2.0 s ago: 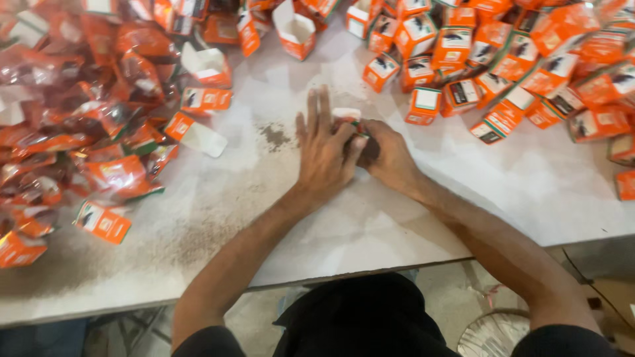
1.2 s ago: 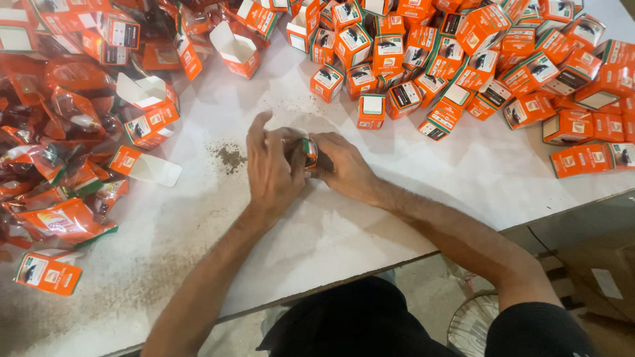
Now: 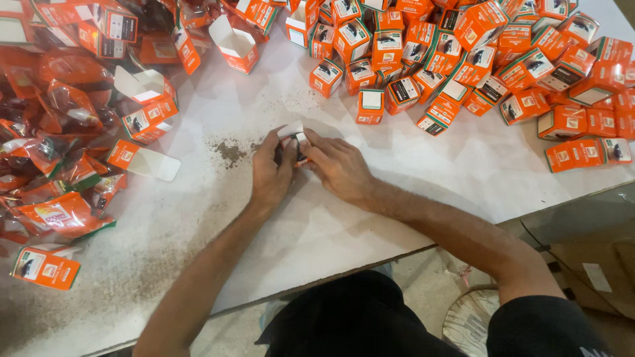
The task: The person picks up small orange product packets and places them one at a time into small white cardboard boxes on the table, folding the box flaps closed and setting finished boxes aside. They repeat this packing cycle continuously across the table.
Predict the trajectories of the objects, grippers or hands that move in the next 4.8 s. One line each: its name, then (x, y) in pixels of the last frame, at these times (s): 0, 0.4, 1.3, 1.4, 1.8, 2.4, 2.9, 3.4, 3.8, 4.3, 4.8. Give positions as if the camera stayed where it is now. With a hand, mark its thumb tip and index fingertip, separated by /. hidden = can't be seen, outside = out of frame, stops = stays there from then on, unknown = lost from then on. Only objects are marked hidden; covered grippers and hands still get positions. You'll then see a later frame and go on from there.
small orange and white box: (294, 145) (290, 149) (263, 169) (258, 167) (251, 168) hidden hidden hidden hidden hidden hidden
small orange and white box: (134, 159) (134, 159) (134, 159) (134, 159) (180, 174) (239, 193) (227, 202) (216, 201) (223, 205) (221, 215) (200, 203)
small orange and white box: (150, 117) (150, 117) (150, 117) (150, 117) (150, 117) (150, 117) (142, 141) (175, 104) stops
orange packet with green edge: hidden hidden hidden hidden hidden hidden (151, 190) (167, 198) (225, 191) (231, 195) (221, 192)
orange packet with green edge: hidden hidden hidden hidden hidden hidden (105, 173) (85, 164) stops
left hand: (294, 145)/(292, 129) (286, 163)/(285, 144) (259, 191)/(256, 182) (251, 186)/(254, 177) (111, 174)/(86, 146) (232, 206)/(226, 188) (161, 194)/(147, 183) (173, 218)/(164, 200) (242, 215)/(215, 184) (232, 207)/(230, 197) (231, 209)/(214, 190)
right hand: (310, 167)/(305, 146) (293, 163)/(300, 135) (268, 185)/(260, 145) (261, 185)/(251, 143) (270, 182)/(249, 175) (260, 207)/(250, 163) (248, 216)/(246, 172) (240, 214)/(236, 180) (250, 213)/(238, 181) (246, 219)/(240, 185) (236, 210)/(225, 181)

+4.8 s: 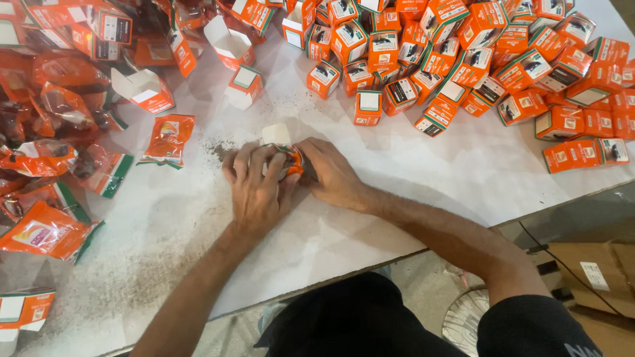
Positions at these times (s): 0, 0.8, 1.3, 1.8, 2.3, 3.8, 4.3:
small orange and white box: (288, 162) (282, 150) (282, 143) (284, 139) (276, 139) (279, 148) (279, 142)
orange packet with green edge: (290, 160) (286, 149) (287, 142) (289, 136) (280, 132) hidden hidden
left hand: (298, 176)/(283, 157) (293, 164)/(278, 144) (282, 151)/(283, 135) (281, 139)/(277, 131) (278, 142)/(272, 125) (270, 144)/(273, 130) (280, 159)/(279, 149)
right hand: (300, 179)/(293, 149) (301, 167)/(291, 137) (295, 163)/(289, 132) (287, 160)/(286, 125) (282, 161)/(282, 128) (289, 168)/(286, 144) (290, 162)/(291, 134)

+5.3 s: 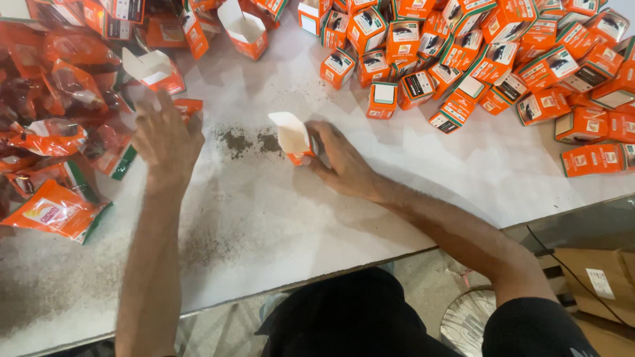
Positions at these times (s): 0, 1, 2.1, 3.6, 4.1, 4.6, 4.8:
small orange and white box: (295, 142) (296, 153) (303, 163) hidden hidden hidden hidden
small orange and white box: (245, 33) (245, 33) (245, 33) (311, 132) (308, 151) (302, 164) (308, 169)
small orange and white box: hidden (319, 21) (319, 21) (319, 21) (303, 77) (305, 96) (305, 96)
orange packet with green edge: (185, 109) (296, 149) hidden hidden hidden hidden hidden
orange packet with green edge: hidden hidden hidden hidden (252, 86) (271, 181) (303, 163)
left hand: (196, 115)/(172, 97) (290, 147)/(284, 132) (293, 165)/(301, 148) (262, 46)/(261, 32) (261, 109)/(259, 84) (281, 178)/(267, 164) (305, 180)/(305, 155)
right hand: (300, 162)/(304, 128) (306, 172)/(304, 137) (311, 177)/(314, 153) (317, 157)/(323, 117) (316, 173)/(318, 137) (311, 184)/(312, 148) (311, 185)/(310, 153)

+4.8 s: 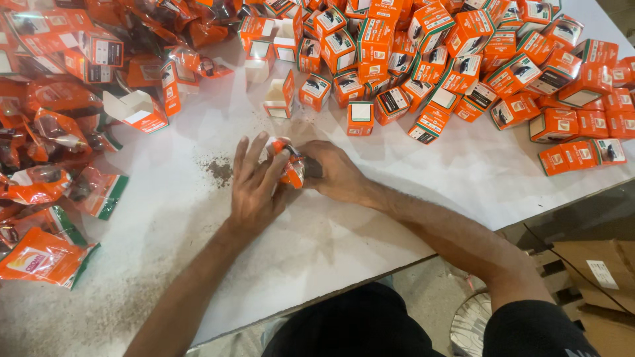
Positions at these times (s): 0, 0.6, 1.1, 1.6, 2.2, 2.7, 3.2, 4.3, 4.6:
small orange and white box: (293, 169) (285, 167) (287, 164) (287, 168) (297, 169) (325, 94) (360, 105) stops
small orange and white box: (279, 97) (279, 97) (279, 97) (279, 97) (279, 97) (279, 97) (303, 128) (282, 166) (283, 164)
left hand: (292, 180)/(288, 154) (281, 165)/(265, 138) (282, 166)/(291, 151) (289, 162)/(289, 153) (293, 183)/(290, 175) (274, 156)/(262, 127) (248, 97)/(258, 80) (292, 187)/(283, 160) (283, 170)/(277, 151)
right hand: (298, 186)/(294, 155) (299, 190)/(294, 155) (304, 187)/(290, 154) (303, 187)/(299, 170) (299, 185)/(303, 160) (318, 134)/(328, 99) (307, 152)/(315, 107) (298, 186)/(289, 153) (295, 187)/(291, 154)

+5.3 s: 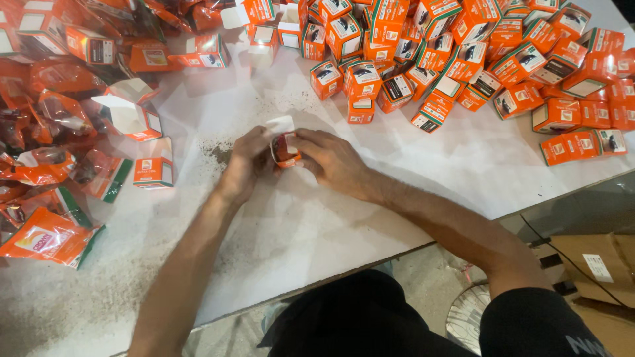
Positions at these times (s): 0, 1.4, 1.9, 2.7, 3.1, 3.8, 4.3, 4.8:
small orange and white box: (285, 147) (286, 148) (348, 43) stops
small orange and white box: (262, 44) (262, 44) (279, 80) (293, 155) (298, 167) (290, 155) (292, 160) (294, 161)
small orange and white box: (291, 26) (291, 26) (285, 40) (288, 114) stops
orange packet with green edge: hidden hidden hidden (202, 98) (289, 158) (294, 158) hidden hidden
left hand: (276, 140)/(281, 142) (282, 175)/(286, 156) (254, 79)/(257, 64) (206, 93)/(208, 77) (293, 175)/(296, 156) (289, 147)/(282, 136) (285, 152)/(286, 152) (293, 173)/(288, 159)
right hand: (300, 165)/(290, 141) (304, 165)/(293, 158) (305, 147)/(308, 102) (297, 175)/(290, 137) (300, 179)/(295, 147) (299, 181)/(304, 138) (305, 178)/(293, 151) (298, 176)/(303, 147)

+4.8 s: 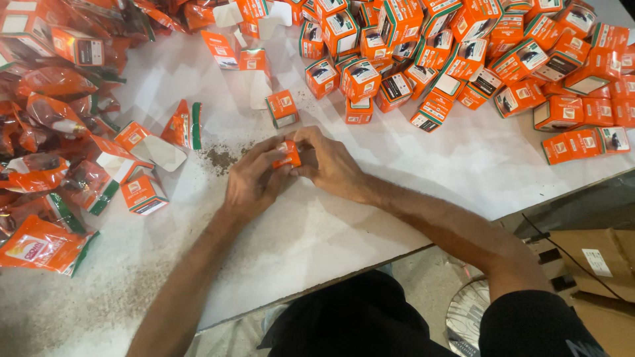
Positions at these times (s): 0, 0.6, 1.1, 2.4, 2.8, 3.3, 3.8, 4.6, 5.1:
small orange and white box: (287, 155) (305, 120) hidden hidden hidden hidden hidden hidden hidden
small orange and white box: (282, 107) (282, 107) (307, 57) hidden hidden hidden hidden hidden hidden
small orange and white box: hidden hidden hidden hidden (301, 128) (306, 155) (316, 139) (277, 204) (321, 136)
orange packet with green edge: (183, 126) (183, 126) (183, 126) (183, 126) (183, 126) (183, 126) (213, 127) (266, 128) (272, 125)
left hand: (286, 168)/(281, 153) (280, 160)/(269, 127) (362, 116)/(312, 41) (250, 32)/(173, 9) (287, 134)/(288, 111) (6, 103)/outside (92, 131)/(51, 104) (148, 69)/(136, 71) (213, 130)/(192, 97)
right hand: (292, 170)/(296, 141) (311, 138)/(300, 111) (380, 118)/(417, 59) (362, 86)/(383, 40) (307, 156)/(295, 116) (306, 180)/(302, 139) (307, 170)/(316, 122) (281, 227)/(261, 188) (317, 153)/(320, 118)

